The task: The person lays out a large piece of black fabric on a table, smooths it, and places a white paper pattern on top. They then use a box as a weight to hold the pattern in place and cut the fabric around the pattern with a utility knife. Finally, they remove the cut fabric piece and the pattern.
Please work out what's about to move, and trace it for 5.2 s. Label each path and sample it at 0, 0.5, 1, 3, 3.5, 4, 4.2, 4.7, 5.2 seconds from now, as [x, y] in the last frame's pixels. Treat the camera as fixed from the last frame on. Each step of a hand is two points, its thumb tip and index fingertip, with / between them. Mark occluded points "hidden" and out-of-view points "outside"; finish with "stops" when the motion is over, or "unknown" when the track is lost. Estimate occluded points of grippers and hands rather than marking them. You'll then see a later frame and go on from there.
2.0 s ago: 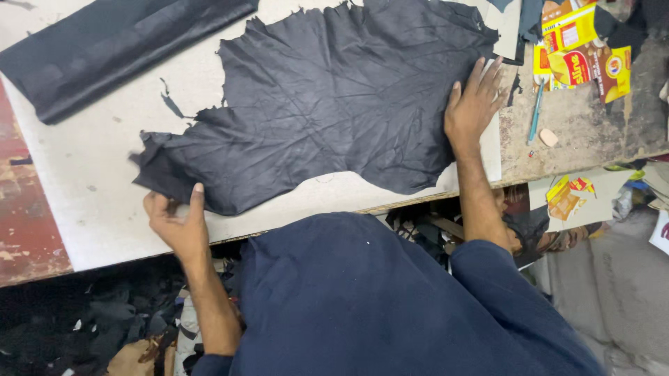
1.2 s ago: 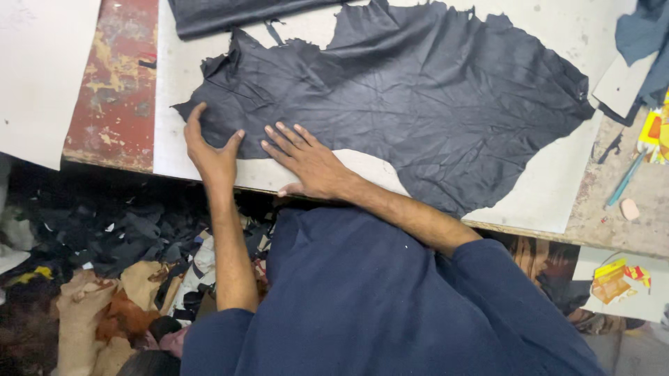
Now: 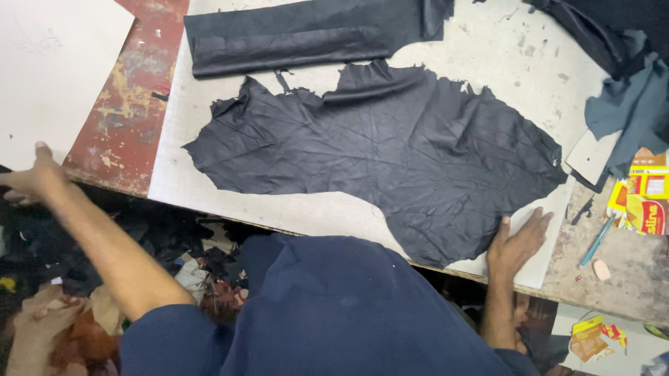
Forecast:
white paper pattern: [52, 68] [179, 109] [370, 171] [425, 186] [416, 183] [407, 177] [412, 172] stops
right hand: [505, 217]/[542, 209] [505, 222]/[533, 211] [444, 220]/[437, 197] [450, 217]/[470, 187] [463, 205]/[481, 175] [454, 202]/[471, 172] [455, 202]/[471, 171] [451, 210]/[470, 177] [438, 240]/[443, 215]

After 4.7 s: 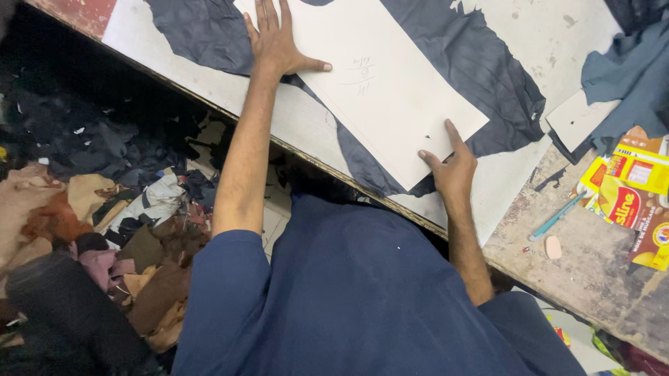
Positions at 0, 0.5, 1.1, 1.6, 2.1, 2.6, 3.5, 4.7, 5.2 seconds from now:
white paper pattern: [376, 78] [363, 66] [368, 82] stops
teal utility knife: [556, 217] [556, 217] [556, 217] [556, 217] [571, 208] [561, 201] hidden hidden hidden
left hand: [333, 72]/outside [323, 74]/outside [316, 73]/outside [321, 76]/outside [323, 77]/outside [325, 77]/outside [317, 49]/outside unknown
right hand: [420, 156]/[449, 124] [391, 170]/[399, 139] [405, 182]/[430, 153] [406, 187]/[435, 160] [539, 206]/[568, 203] [552, 211]/[563, 213] [329, 80]/[318, 61] [319, 90]/[314, 79] [459, 230]/[438, 210]

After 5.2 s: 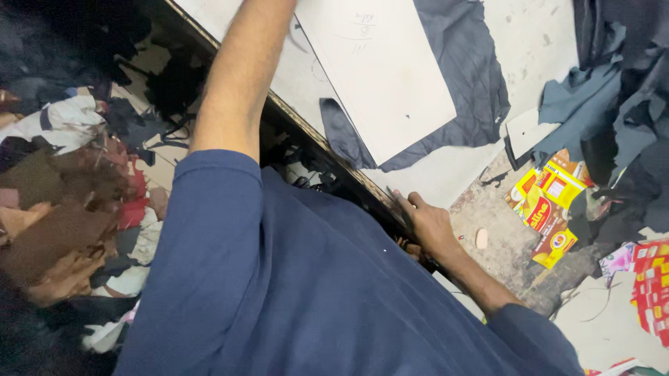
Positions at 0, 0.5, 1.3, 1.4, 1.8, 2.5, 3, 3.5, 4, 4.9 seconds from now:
teal utility knife: hidden hidden outside outside outside outside outside outside outside [466, 191]
right hand: [410, 213]/[396, 190] [380, 116]/[371, 95] outside outside outside outside outside outside outside [446, 160]/[451, 146]

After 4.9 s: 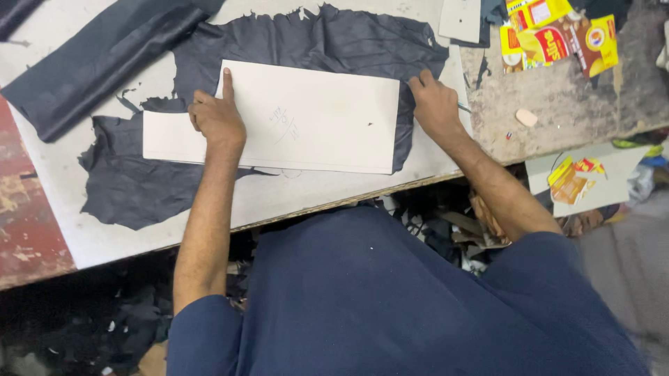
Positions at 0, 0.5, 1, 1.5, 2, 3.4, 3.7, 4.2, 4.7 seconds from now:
white paper pattern: [293, 120] [293, 120] [293, 120] [293, 120] [291, 120] [583, 171] [563, 177] stops
teal utility knife: [462, 107] [420, 145] [410, 145] [399, 146] [388, 147] [523, 191] [500, 124] [479, 109] [479, 109]
dark leather panel with grey suede back: [104, 63] [104, 63] [104, 63] [104, 63] [104, 63] [104, 63] [104, 63] [124, 40] [129, 34]
black leather garment panel: hidden hidden hidden hidden hidden hidden [296, 120] [254, 127] [260, 129]
left hand: [226, 122]/[223, 68] [234, 124]/[255, 84] [235, 127]/[255, 86] [248, 136]/[252, 84] [236, 150]/[219, 111] unknown
right hand: [423, 96]/[414, 84] [411, 95]/[414, 90] [410, 101]/[414, 91] [399, 203]/[403, 196] [376, 150]/[405, 135] [520, 171]/[514, 175] [493, 120]/[504, 111] [313, 157]/[308, 129] [265, 205]/[249, 163]

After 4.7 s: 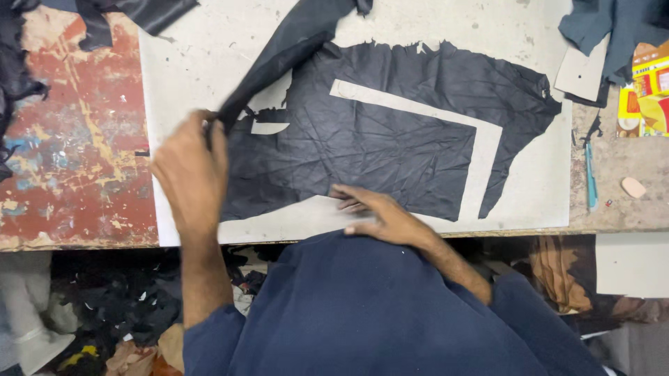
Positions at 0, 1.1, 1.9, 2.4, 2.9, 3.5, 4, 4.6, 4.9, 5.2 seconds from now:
large black leather hide: [423, 78] [423, 78] [423, 78] [423, 78] [423, 78] [423, 78] [414, 79] [392, 90] [392, 97] [389, 90]
dark leather panel with grey suede back: [287, 52] [361, 156] [274, 150] [95, 111] [91, 167] [91, 167] hidden hidden hidden hidden
black leather garment panel: [361, 155] hidden [271, 156] [94, 120] [55, 156] hidden hidden hidden hidden hidden
small cardboard template, yellow and red on one side: [581, 69] [581, 69] [581, 69] [581, 69] [581, 69] [581, 69] [581, 69] [581, 69] [604, 52] [665, 32]
left hand: [222, 128]/[214, 125] [256, 158]/[223, 145] [236, 136]/[240, 134] [31, 104]/outside [225, 177]/[219, 167] [396, 156]/[402, 139] [302, 68]/[289, 67] [341, 101]/[319, 70] [519, 152]/[493, 93] [502, 131]/[481, 88]
right hand: [349, 231]/[340, 185] [450, 193]/[473, 190] [321, 190]/[308, 161] [390, 183]/[387, 176] [374, 193]/[368, 184] [441, 216]/[440, 201] [461, 202]/[464, 201] [580, 100]/[591, 71] [627, 70]/[624, 60] outside

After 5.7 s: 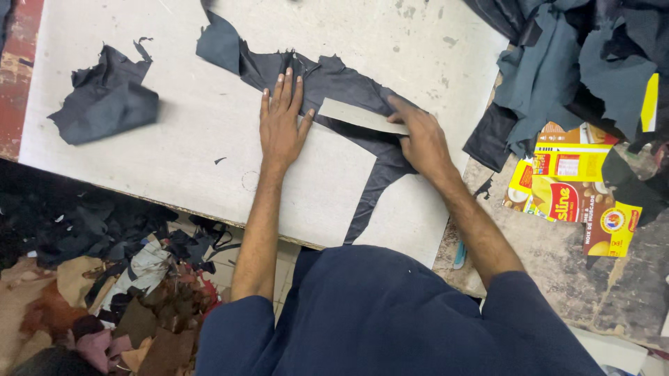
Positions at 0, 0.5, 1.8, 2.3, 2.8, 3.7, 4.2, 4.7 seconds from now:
teal utility knife: [460, 254] [460, 254] hidden [489, 221] [416, 166] [472, 106] [426, 64] [376, 19]
left hand: [314, 112]/[298, 78] [315, 119]/[315, 102] [387, 141]/[356, 90] [392, 140]/[377, 64] [365, 108]/[390, 54] [366, 124]/[381, 67] [394, 132]/[364, 113] [395, 136]/[360, 98]
right hand: [399, 130]/[395, 93] [383, 134]/[385, 107] [435, 210]/[445, 193] [473, 211]/[478, 205] [373, 149]/[366, 141] [440, 146]/[426, 145] [346, 99]/[329, 93] [367, 75]/[352, 69]

